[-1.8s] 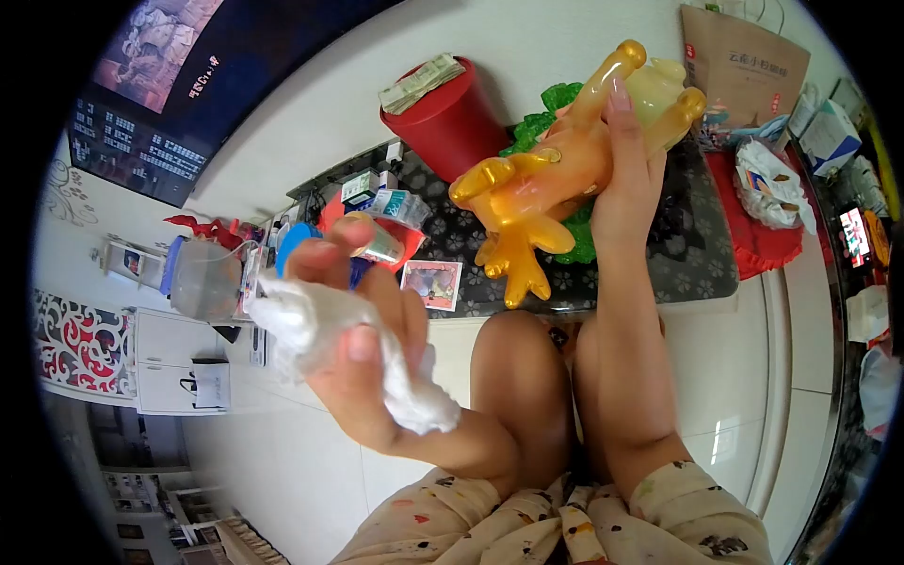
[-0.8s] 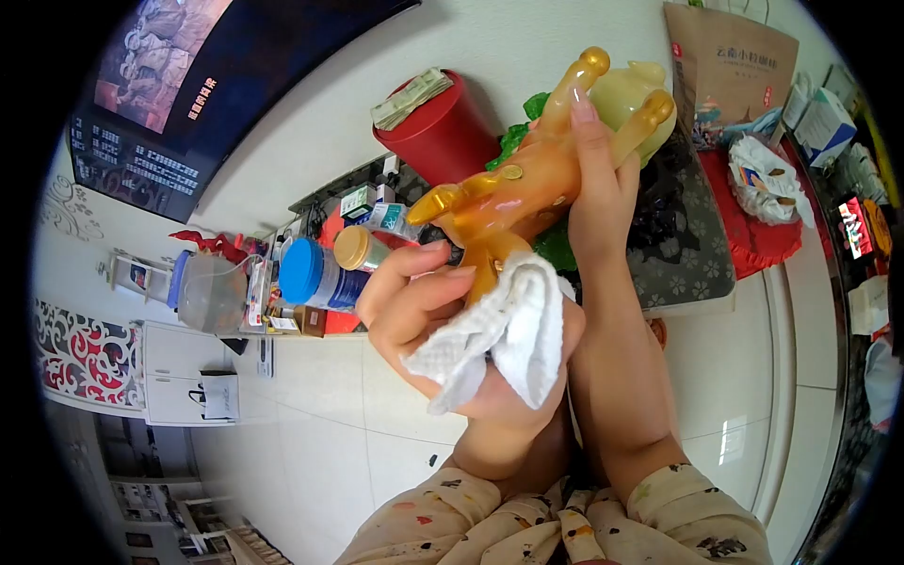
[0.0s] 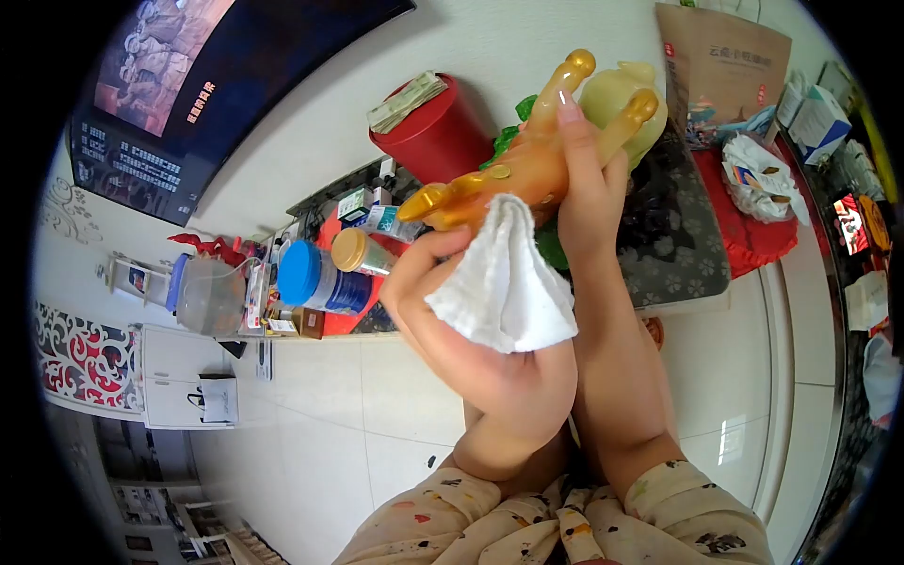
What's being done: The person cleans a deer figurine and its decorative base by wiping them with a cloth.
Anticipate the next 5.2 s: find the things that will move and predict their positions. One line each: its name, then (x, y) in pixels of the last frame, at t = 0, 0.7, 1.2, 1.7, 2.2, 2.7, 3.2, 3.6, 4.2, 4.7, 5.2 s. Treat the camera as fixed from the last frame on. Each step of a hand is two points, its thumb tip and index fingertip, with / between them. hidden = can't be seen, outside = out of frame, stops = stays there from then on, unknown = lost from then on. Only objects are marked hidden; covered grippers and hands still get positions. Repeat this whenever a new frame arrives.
amber and gold deer figurine: (530, 172) (530, 172) (531, 170) (526, 178) (521, 172) (499, 173) (524, 172) (524, 176) (526, 178) (532, 181) (520, 174)
white cloth: (504, 285) (494, 268) (502, 271) (503, 282) (488, 263) (447, 265) (469, 276) (475, 268) (500, 272) (518, 287) (494, 272)
left hand: (538, 255)/(482, 241) (507, 259)/(470, 218) (526, 286)/(477, 255) (516, 264)/(449, 251) (486, 263)/(403, 259) (456, 254)/(368, 244) (482, 281)/(429, 226) (484, 260)/(422, 208) (531, 261)/(477, 229) (542, 275)/(489, 238) (532, 265)/(456, 217)
right hand: (565, 101)/(532, 126) (566, 102)/(532, 130) (564, 104)/(532, 126) (556, 107)/(526, 128) (549, 103)/(528, 136) (524, 108)/(513, 136) (552, 105)/(534, 140) (558, 107)/(531, 131) (563, 110)/(530, 129) (571, 104)/(535, 130) (554, 106)/(525, 129)

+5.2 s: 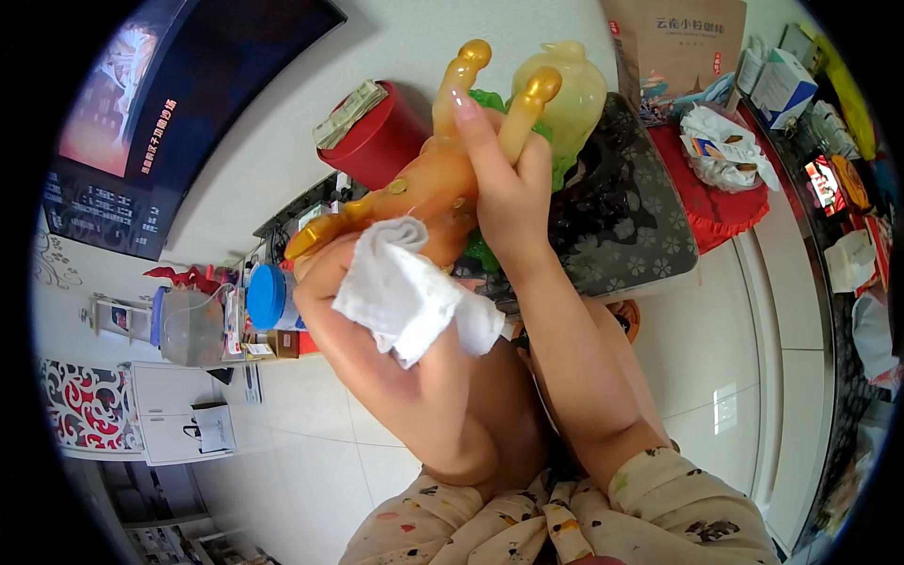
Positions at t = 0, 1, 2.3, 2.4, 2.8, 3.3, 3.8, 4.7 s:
white cloth: (403, 291) (387, 290) (428, 304) (421, 302) (408, 297) (426, 306) (411, 300) (438, 310)
left hand: (441, 279)/(360, 241) (406, 284)/(336, 262) (448, 284)/(381, 272) (445, 286)/(382, 275) (435, 281)/(370, 271) (449, 293)/(380, 270) (439, 273)/(378, 273) (424, 299)/(393, 272)
right hand: (461, 105)/(441, 134) (463, 108)/(443, 131) (476, 106)/(451, 127) (476, 105)/(452, 128) (475, 106)/(454, 121) (478, 103)/(454, 141) stops

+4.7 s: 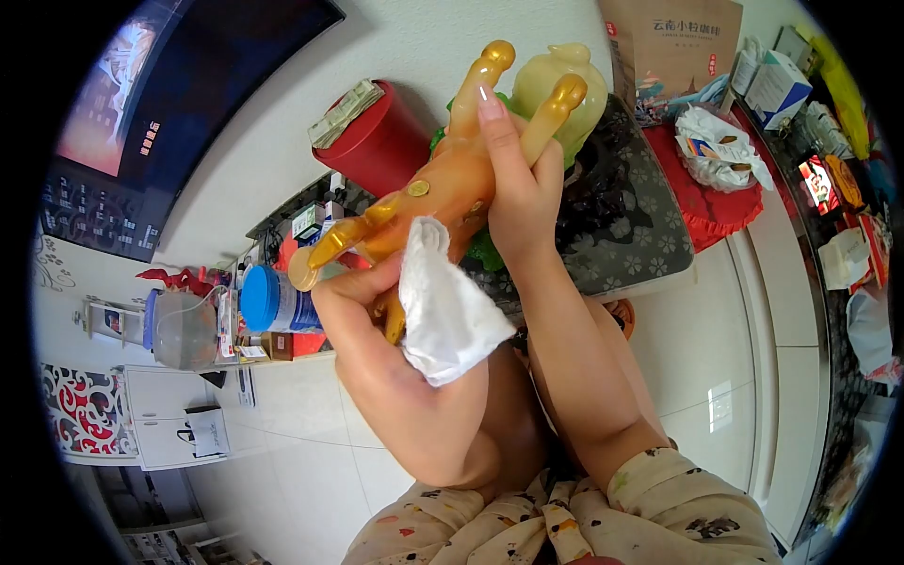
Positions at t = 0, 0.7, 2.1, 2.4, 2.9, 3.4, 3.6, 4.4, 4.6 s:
white cloth: (445, 307) (427, 300) (461, 282) (476, 292) (303, 346) (287, 282) (263, 296) (369, 209) (371, 209)
left hand: (431, 295)/(400, 267) (454, 274)/(395, 272) (485, 282)/(401, 237) (479, 288)/(423, 249) (285, 326)/(259, 313) (288, 289)/(263, 270) (234, 306)/(224, 278) (338, 250)/(354, 198) (333, 245)/(369, 193)
right hand: (484, 98)/(457, 141) (489, 96)/(457, 135) (489, 98)/(468, 109) (487, 96)/(453, 126) (486, 95)/(458, 118) (491, 100)/(458, 112) (492, 99)/(458, 120) (489, 97)/(456, 127) (492, 95)/(458, 131)

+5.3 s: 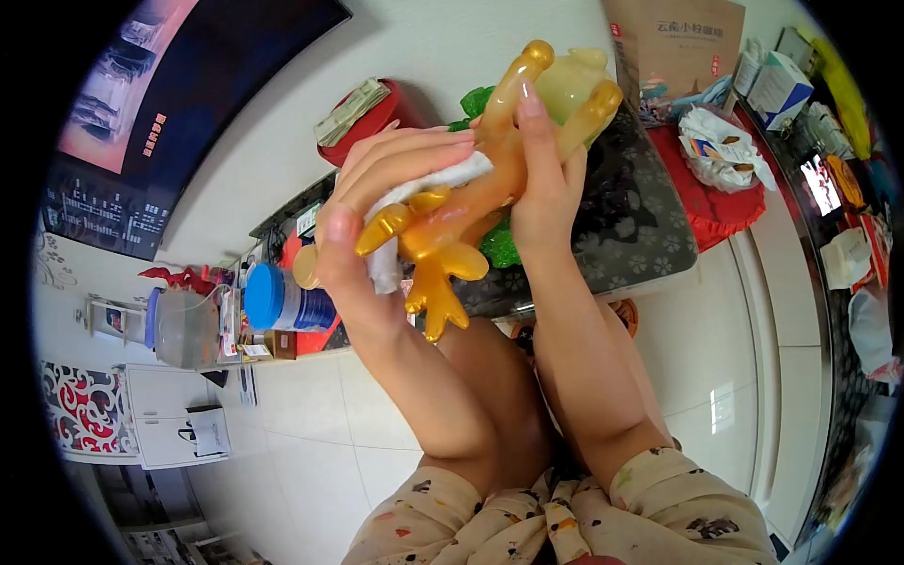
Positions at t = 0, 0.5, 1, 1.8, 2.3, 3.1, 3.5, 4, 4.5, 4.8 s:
amber and gold deer figurine: (486, 184) (477, 197) (481, 190) (465, 192) (468, 189) (484, 188) (486, 190) (469, 192) (459, 188) (461, 179)
white cloth: (410, 192) (406, 215) (412, 214) (380, 218) (384, 213) (398, 225) (397, 226) (387, 218) (370, 221) (369, 242)
left hand: (346, 214)/(455, 151) (332, 224)/(453, 189) (282, 258)/(440, 194) (277, 296)/(370, 188) (314, 317)/(346, 175) (306, 343)/(438, 184) (306, 277)/(441, 191) (313, 246)/(392, 181) (459, 316)/(364, 202) (442, 271)/(358, 191)
right hand: (529, 100)/(487, 111) (511, 111)/(484, 149) (510, 111)/(483, 150) (504, 105)/(478, 149) (500, 106)/(479, 151) (526, 112)/(483, 130) (517, 110)/(487, 144) (507, 106)/(477, 145) (492, 105)/(465, 136) (490, 101)/(462, 130)

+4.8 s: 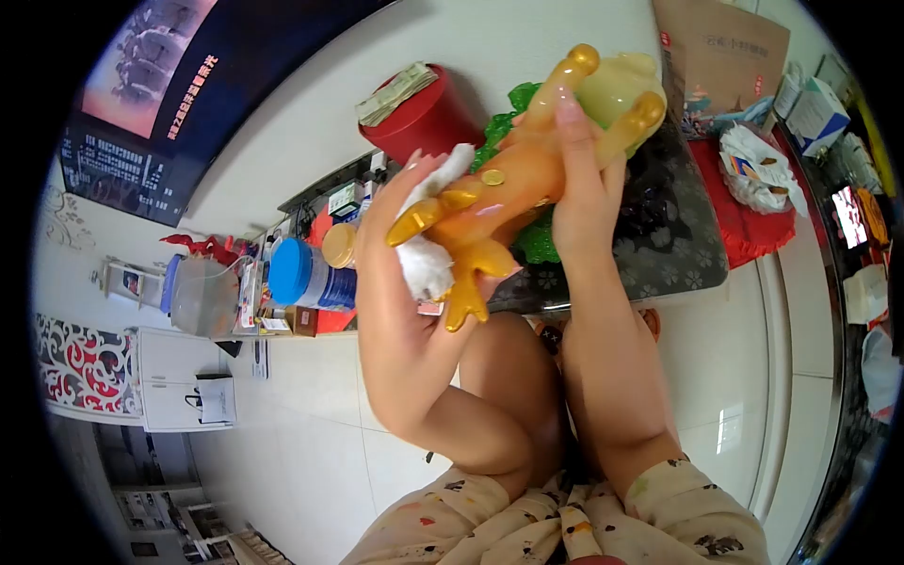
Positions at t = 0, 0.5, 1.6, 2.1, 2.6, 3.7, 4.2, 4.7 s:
amber and gold deer figurine: (523, 172) (512, 159) (517, 158) (517, 161) (516, 173) (524, 167) (520, 179) (513, 188)
white cloth: (427, 226) (413, 229) (406, 222) (451, 53) (553, 80) (562, 69) (571, 89) (532, 112)
left hand: (499, 264)/(421, 172) (503, 222)/(415, 154) (414, 257)/(387, 162) (425, 32)/(445, 35) (556, 30)/(563, 29) (577, 17)/(541, 50) (589, 59)/(576, 76) (528, 113)/(533, 94)
right hand: (560, 98)/(526, 123) (544, 91)/(516, 106) (573, 92)/(515, 105) (566, 101)/(526, 109) (570, 97)/(533, 118) (556, 104)/(534, 132) (558, 120)/(538, 117) (552, 134)/(550, 94)

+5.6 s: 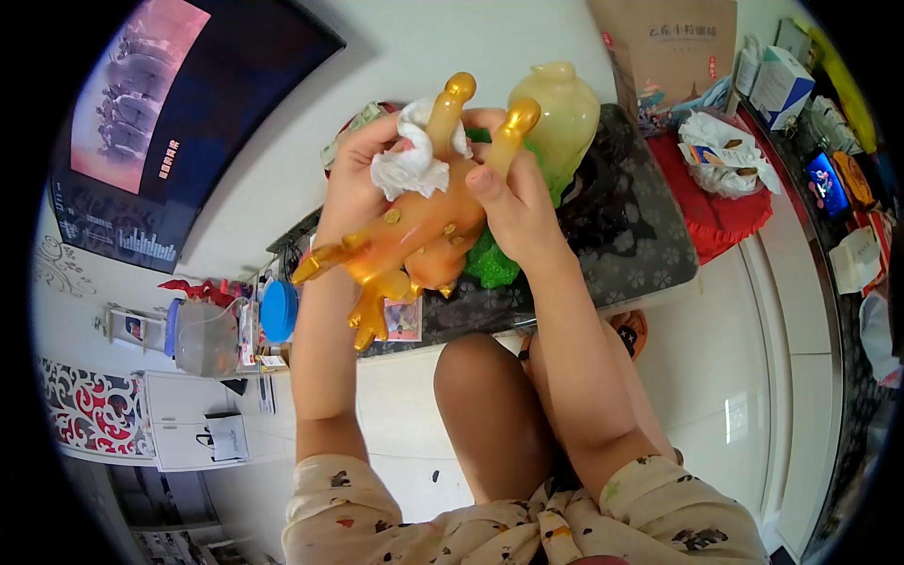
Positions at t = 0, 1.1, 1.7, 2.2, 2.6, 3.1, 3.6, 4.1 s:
amber and gold deer figurine: (431, 219) (400, 241) (470, 231) (462, 231) (468, 239) (455, 230) (450, 236) (470, 226)
white cloth: (412, 155) (457, 187) (500, 200) (488, 213) (486, 217) (468, 172) (488, 179) (517, 164)
left hand: (420, 142)/(438, 121) (446, 193)/(436, 147) (500, 209)/(468, 161) (483, 198)/(459, 166) (463, 182)/(461, 157) (443, 161)/(445, 126) (465, 206)/(443, 144) (496, 169)/(484, 136)
right hand: (455, 171)/(455, 132) (536, 146)/(451, 130) (510, 140)/(454, 113) (505, 143)/(459, 111) (493, 150)/(460, 117) (513, 146)/(462, 136) (511, 160)/(456, 137) (542, 151)/(461, 124)

